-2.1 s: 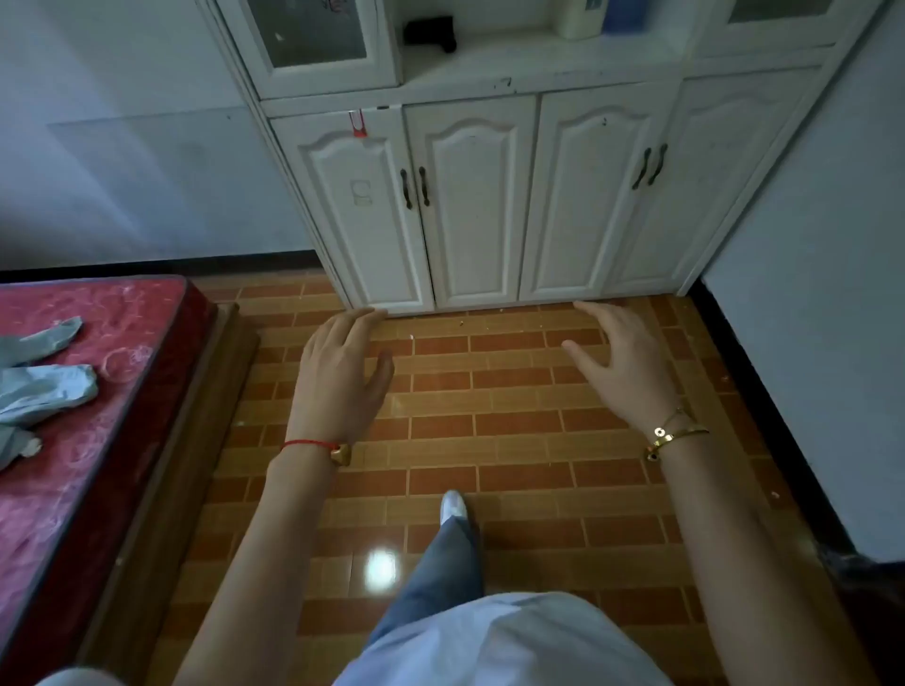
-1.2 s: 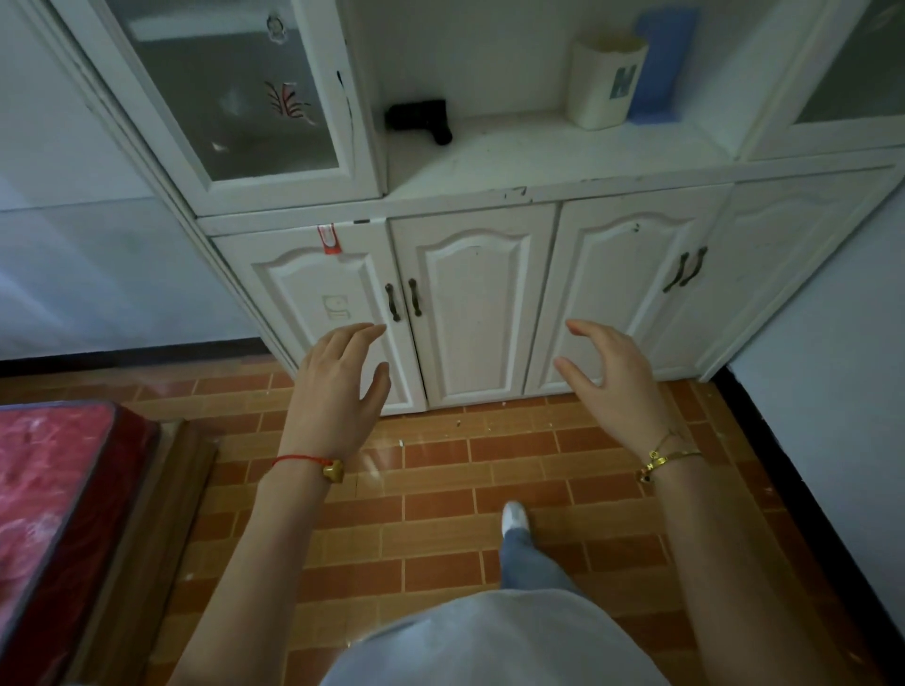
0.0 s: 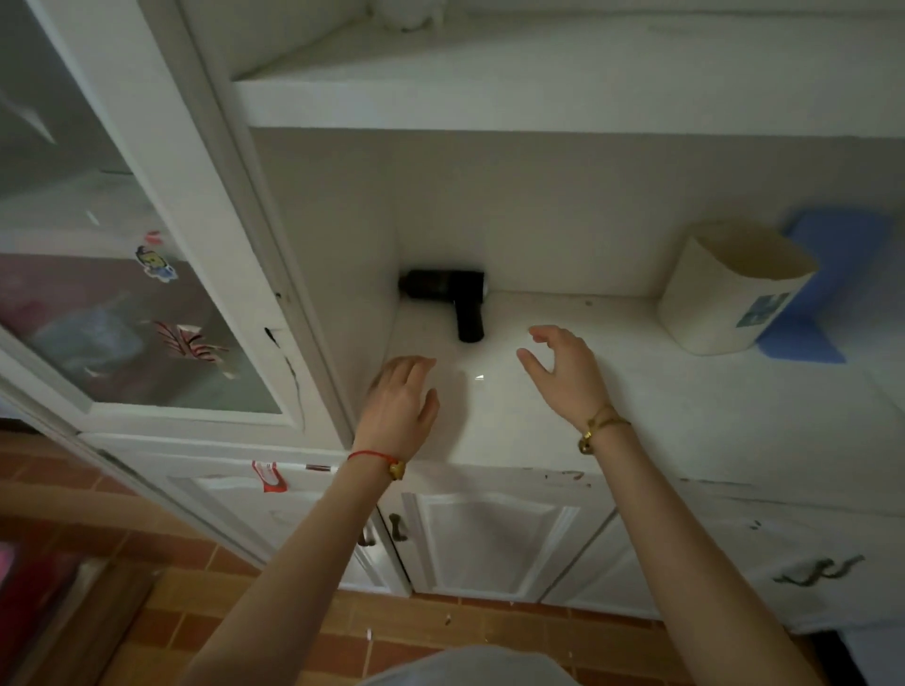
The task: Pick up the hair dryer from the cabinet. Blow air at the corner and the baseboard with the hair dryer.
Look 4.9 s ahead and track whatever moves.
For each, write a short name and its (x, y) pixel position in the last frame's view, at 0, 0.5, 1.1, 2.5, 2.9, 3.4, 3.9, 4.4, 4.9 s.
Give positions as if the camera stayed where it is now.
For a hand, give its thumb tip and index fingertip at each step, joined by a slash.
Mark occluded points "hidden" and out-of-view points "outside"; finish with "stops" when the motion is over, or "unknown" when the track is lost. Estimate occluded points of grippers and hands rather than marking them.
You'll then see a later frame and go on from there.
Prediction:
black hair dryer: (451, 289) (452, 287) (458, 291) (702, 502) outside outside outside outside outside
left hand: (428, 392)/(429, 363) (426, 398)/(428, 378) (425, 396)/(426, 377) (526, 492)/(544, 476) (672, 605)/(697, 598) outside outside outside outside
right hand: (522, 353)/(530, 334) (456, 297)/(477, 312) (458, 296)/(473, 311) (670, 540)/(673, 533) outside outside outside outside outside

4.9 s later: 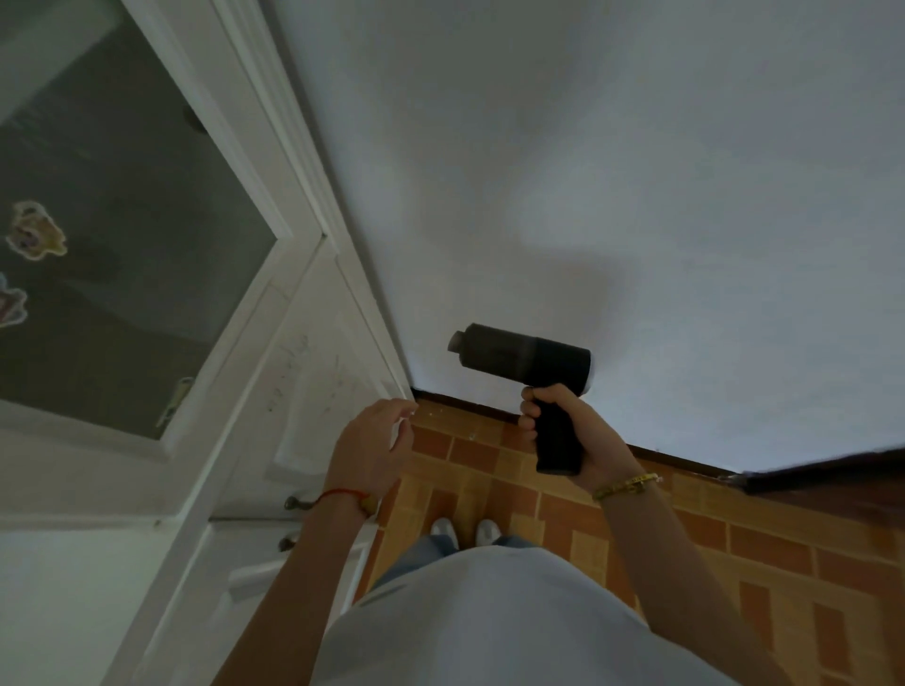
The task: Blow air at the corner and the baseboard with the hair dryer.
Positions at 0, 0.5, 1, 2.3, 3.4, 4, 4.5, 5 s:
black hair dryer: (537, 361) (514, 355) (480, 391) (440, 412) (428, 403) (418, 418) (411, 433) (408, 440)
left hand: (405, 417)/(415, 404) (394, 409)/(405, 396) (408, 423)/(408, 416) (417, 459)/(415, 445) (417, 459)/(414, 445) (413, 467)/(412, 453) (405, 489)/(402, 474) (404, 490)/(401, 475)
right hand: (526, 396)/(524, 399) (508, 380)/(498, 383) (473, 402)/(477, 408) (433, 419)/(440, 414) (420, 409)/(429, 403) (413, 426)/(420, 423) (407, 442)/(414, 442) (406, 450)/(410, 441)

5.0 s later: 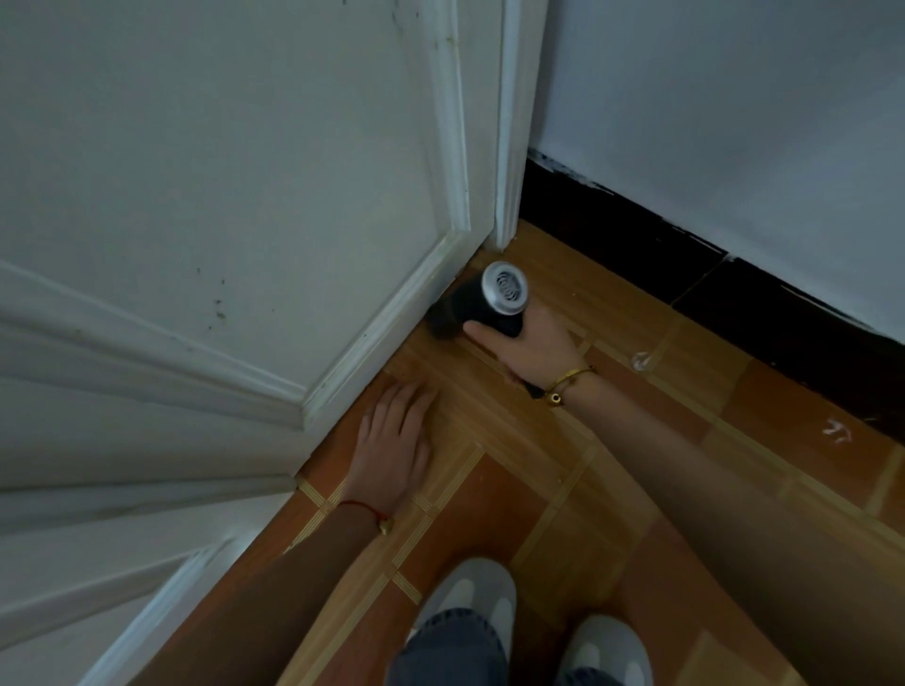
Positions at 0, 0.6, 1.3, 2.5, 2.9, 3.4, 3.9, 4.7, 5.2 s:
black hair dryer: (481, 301) (589, 262) (604, 245) (725, 317) (747, 334) (685, 344) (623, 265) (583, 234) (686, 298)
left hand: (421, 433)/(429, 393) (481, 390)/(492, 353) (508, 368)/(514, 335) stops
right hand: (466, 324)/(483, 309) (564, 276)/(603, 255) (579, 255)/(613, 236) (695, 325)/(728, 318) (716, 346)/(737, 353) (663, 359)/(682, 363) (599, 273)/(634, 260) (559, 242)/(592, 230) (662, 306)/(707, 295)

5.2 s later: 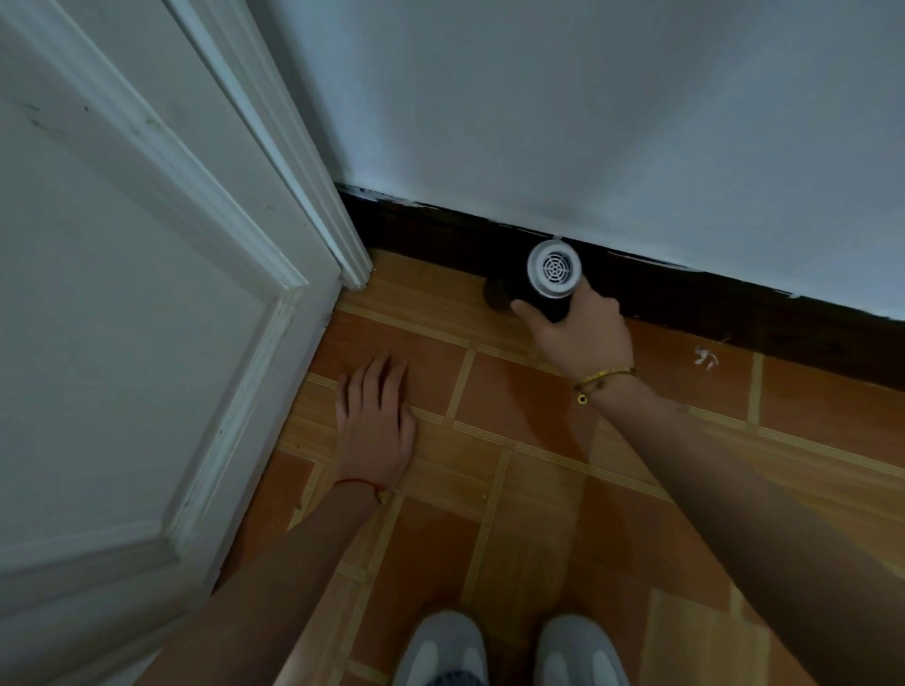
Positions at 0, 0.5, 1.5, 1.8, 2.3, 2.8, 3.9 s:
black hair dryer: (534, 281) (627, 308) (729, 346) (798, 359) (793, 364) (777, 357) (804, 421)
left hand: (402, 402)/(399, 364) (518, 409)/(513, 366) (524, 408)/(517, 366) (525, 408)/(517, 367) (525, 408)/(516, 366) (526, 408)/(518, 366) (544, 418)/(542, 379)
right hand: (514, 297)/(554, 272) (605, 322)/(642, 302) (704, 359)/(739, 346) (763, 368)/(794, 375) (766, 377)/(797, 378) (748, 370)/(785, 365) (774, 434)/(810, 426)

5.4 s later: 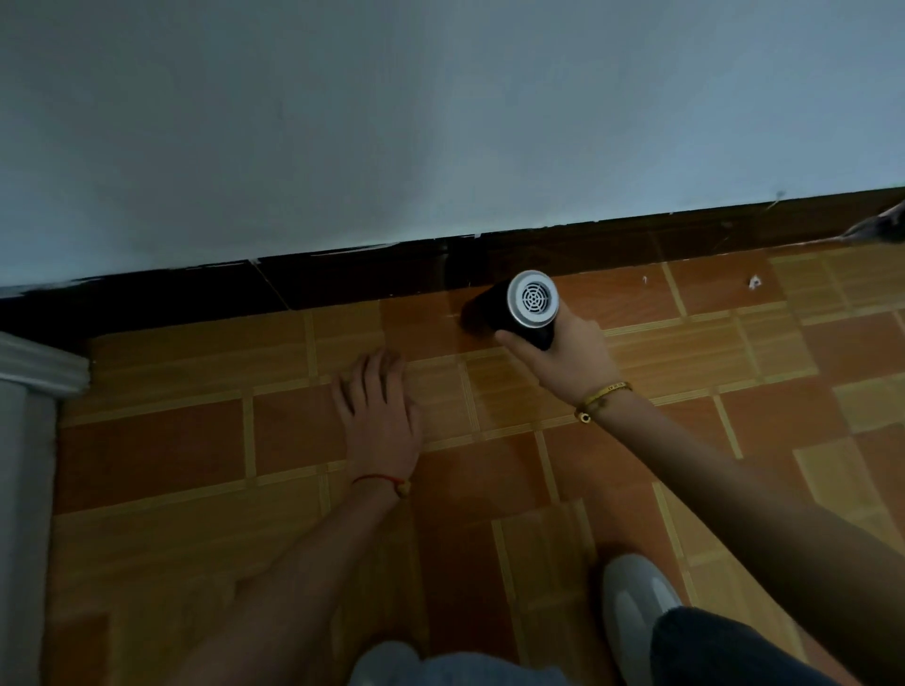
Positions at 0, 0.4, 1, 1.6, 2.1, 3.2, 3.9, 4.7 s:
black hair dryer: (513, 310) (520, 296) (534, 288) (527, 294) (551, 280) (368, 294) (537, 280) (575, 281)
left hand: (404, 398)/(395, 361) (405, 399)/(397, 361) (405, 401)/(397, 358) (436, 395)/(414, 360) stops
right hand: (497, 329)/(526, 296) (510, 319)/(530, 268) (528, 309)/(536, 271) (522, 315)/(532, 278) (540, 304)/(551, 279) (364, 317)/(374, 269) (527, 305)/(541, 276) (563, 302)/(583, 277)

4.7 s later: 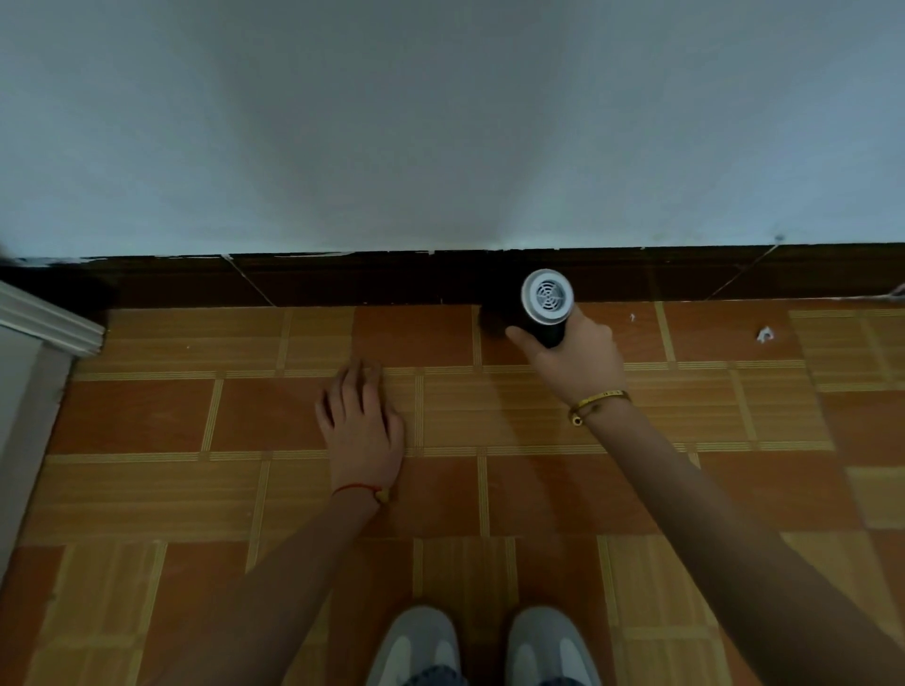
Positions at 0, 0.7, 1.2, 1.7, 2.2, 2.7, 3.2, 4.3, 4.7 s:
black hair dryer: (530, 307) (534, 315) (578, 310) (591, 314) (547, 336) (518, 356) (566, 338) (639, 317) (673, 322)
left hand: (385, 406)/(372, 373) (385, 406)/(372, 373) (386, 407)/(372, 373) (384, 406)/(371, 372) (386, 407)/(371, 371) (399, 411)/(395, 366) (468, 399)/(463, 363) (489, 387)/(472, 357) (508, 385)/(494, 358)
right hand: (510, 327)/(545, 304) (514, 333)/(547, 307) (554, 328)/(590, 312) (563, 331)/(609, 310) (526, 358)/(551, 339) (502, 381)/(526, 346) (549, 358)/(576, 351) (632, 339)/(645, 298) (668, 346)/(668, 306)

